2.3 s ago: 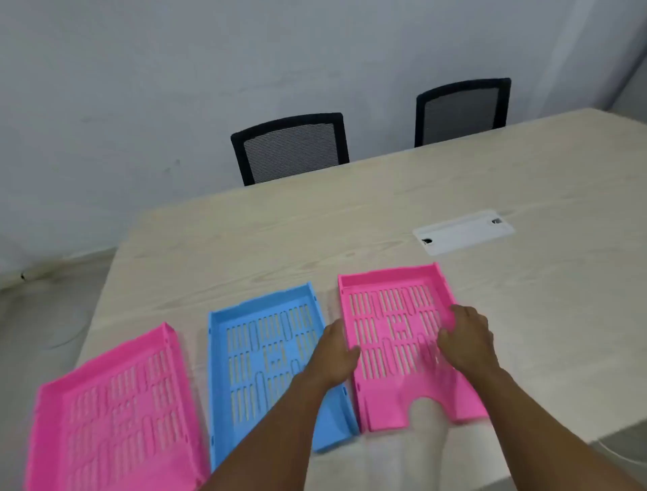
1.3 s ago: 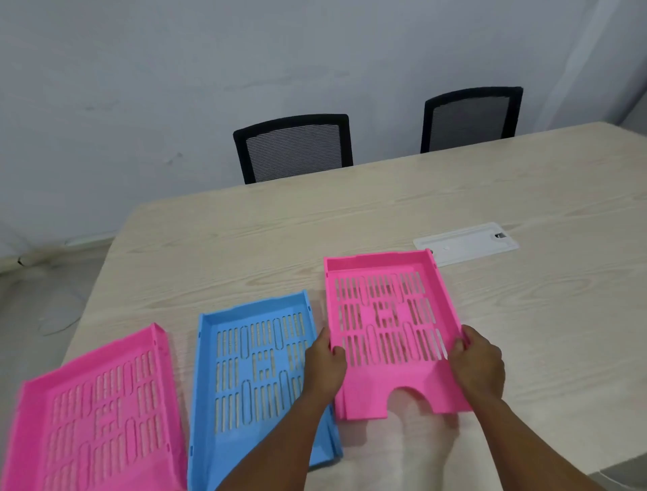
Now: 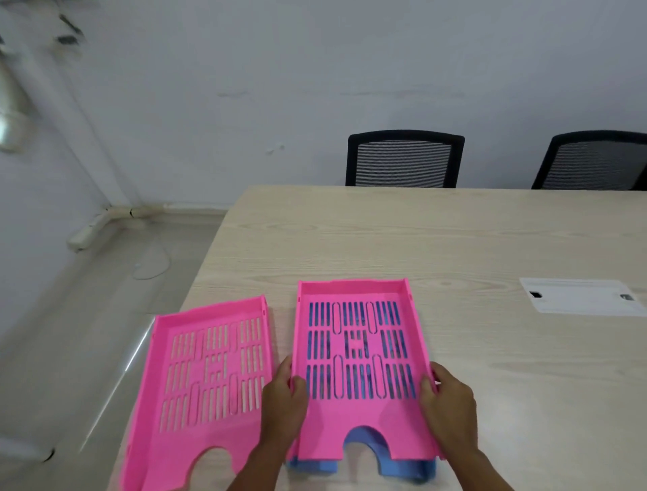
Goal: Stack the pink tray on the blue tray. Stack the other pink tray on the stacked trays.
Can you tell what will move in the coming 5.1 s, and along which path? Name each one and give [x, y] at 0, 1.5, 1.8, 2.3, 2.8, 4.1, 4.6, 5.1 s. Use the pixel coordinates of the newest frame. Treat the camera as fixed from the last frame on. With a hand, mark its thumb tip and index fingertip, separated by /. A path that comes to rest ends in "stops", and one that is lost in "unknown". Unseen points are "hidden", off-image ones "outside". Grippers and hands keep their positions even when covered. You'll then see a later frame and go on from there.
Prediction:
pink slotted plastic tray: [357, 358] [357, 358] [355, 341] [356, 330] stops
pink slotted plastic tray: [214, 383] [214, 383] [214, 383] [214, 383] [214, 383] [210, 383] [190, 375] [212, 326]
left hand: [297, 380]/[290, 353] [295, 371]/[293, 360] [296, 357]/[312, 367] [298, 341]/[312, 353] [272, 353]/[271, 339] [140, 422]/[136, 401] [126, 414]/[121, 395] [145, 365]/[134, 344]
right hand: [427, 380]/[418, 378] [430, 379]/[422, 359] [425, 355]/[408, 352] [423, 345]/[409, 357] [399, 347]/[398, 329] [246, 400]/[265, 357] [230, 382]/[243, 354] [275, 329]/[280, 304]

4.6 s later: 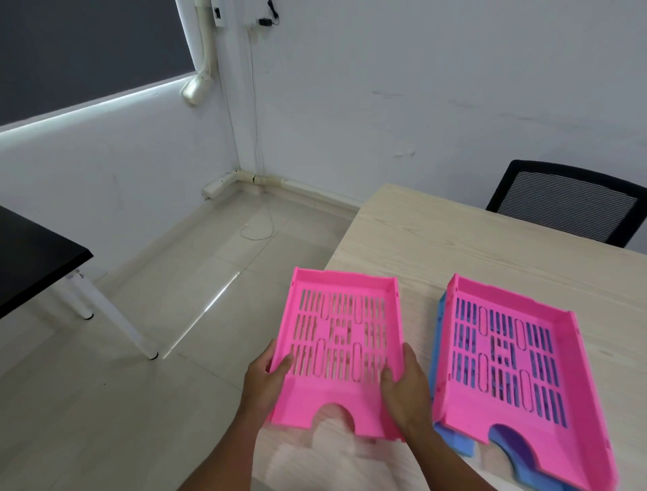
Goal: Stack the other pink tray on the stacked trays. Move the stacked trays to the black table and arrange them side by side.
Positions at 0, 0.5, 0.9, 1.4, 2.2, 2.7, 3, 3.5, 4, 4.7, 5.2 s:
pink slotted plastic tray: [504, 364] [504, 364] [504, 364] [504, 364] [504, 364] [504, 364] [512, 363] [508, 365] [498, 383] [345, 385] [126, 409]
blue slotted plastic tray: [497, 382] [497, 382] [497, 382] [497, 382] [497, 382] [497, 382] [513, 384] [507, 384] [499, 403] [351, 404] [136, 427]
pink slotted plastic tray: [340, 344] [381, 309] [488, 339] [532, 359] [538, 359] [527, 354] [528, 351] [523, 351] [513, 370] [348, 376] [104, 405]
left hand: [293, 357]/[285, 338] [330, 322]/[315, 299] [434, 342]/[426, 311] [486, 352]/[468, 332] [494, 356]/[473, 332] [491, 332]/[444, 328] [475, 315]/[479, 336] [473, 338]/[474, 350] [463, 371]/[463, 374] [297, 411]/[300, 403] [12, 482]/[41, 465]
right hand: [386, 367]/[397, 345] [455, 335]/[460, 312] [583, 393]/[586, 366] [638, 411]/[627, 381] [646, 409]/[638, 381] [618, 380]/[584, 392] [628, 369]/[577, 376] [608, 378]/[570, 382] [600, 396]/[562, 400] [416, 366]/[394, 376] [176, 370]/[175, 385]

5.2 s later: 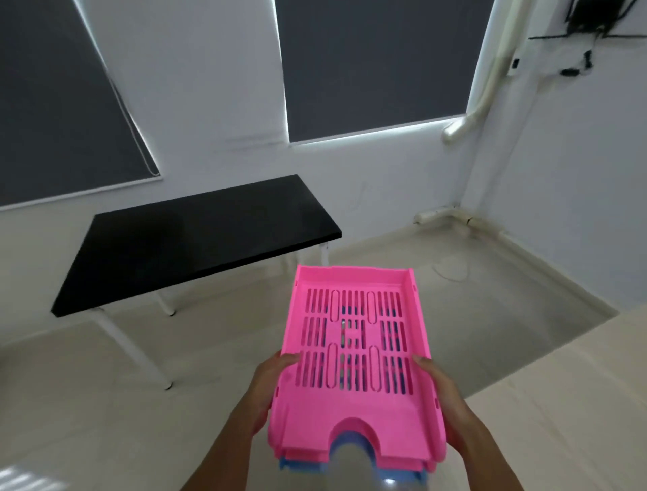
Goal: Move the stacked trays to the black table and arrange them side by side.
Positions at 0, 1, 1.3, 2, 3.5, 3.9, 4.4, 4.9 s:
pink slotted plastic tray: [352, 359] [252, 229] [229, 221] [204, 212] [210, 210] stops
blue slotted plastic tray: [352, 377] [257, 243] [235, 235] [211, 225] stops
pink slotted plastic tray: [352, 348] [253, 230] [232, 223] [207, 214] [247, 190] [282, 198] [283, 216] [283, 215]
left hand: [300, 359]/[309, 359] [215, 222]/[220, 230] [193, 215]/[199, 222] [172, 199]/[174, 206] [213, 176]/[215, 169] [252, 183]/[254, 179] [257, 202]/[252, 196] [259, 196]/[256, 191]
right hand: [410, 358]/[395, 368] [280, 203]/[278, 217] [250, 198]/[248, 208] [221, 189]/[223, 199] [271, 176]/[269, 170] [306, 182]/[303, 178] [305, 194]/[304, 195] [301, 189]/[301, 191]

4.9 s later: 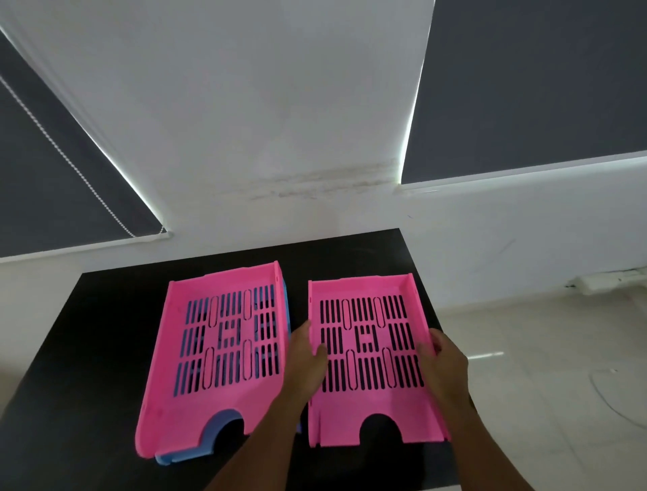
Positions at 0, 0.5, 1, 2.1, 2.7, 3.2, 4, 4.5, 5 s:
pink slotted plastic tray: [227, 347] [227, 347] [221, 350] [63, 400] [74, 392] [65, 393] [102, 380] stops
pink slotted plastic tray: [368, 351] [373, 349] [373, 349] [373, 349] [373, 349] [373, 349] [363, 346] [352, 334] [351, 332]
left hand: [325, 347]/[321, 322] [209, 340]/[209, 318] [152, 375]/[161, 371] outside outside/[14, 430] [108, 382]/[101, 364] [164, 384]/[154, 362] [169, 383]/[168, 371] [171, 382]/[169, 390]
right hand: [421, 342]/[418, 341] [308, 326]/[318, 313] [270, 358]/[277, 335] [118, 390]/[116, 377] [140, 378]/[151, 360] [232, 359]/[241, 348] [281, 371]/[306, 349] [283, 367]/[297, 340] [282, 346]/[289, 349]

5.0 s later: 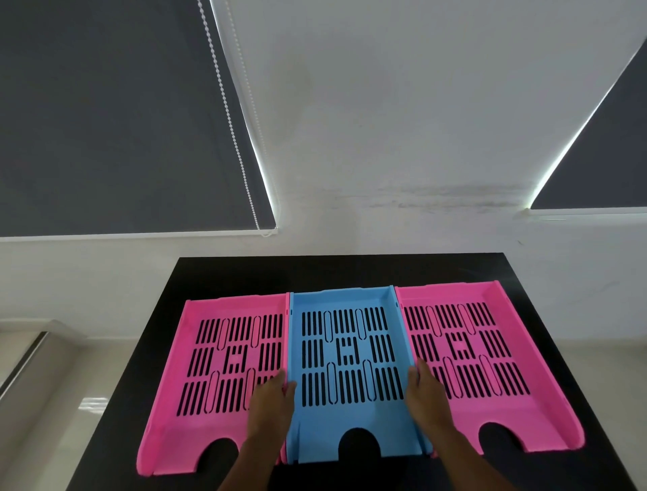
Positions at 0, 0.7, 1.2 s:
pink slotted plastic tray: [234, 371] [235, 367] [248, 334]
blue slotted plastic tray: [349, 363] [349, 361] [354, 339]
pink slotted plastic tray: [464, 357] [464, 357] [465, 340]
left hand: [294, 384]/[294, 392] [294, 379]/[294, 379] [300, 347]/[298, 353]
right hand: [411, 364]/[409, 368] [409, 377]/[416, 361] [411, 355]/[414, 349]

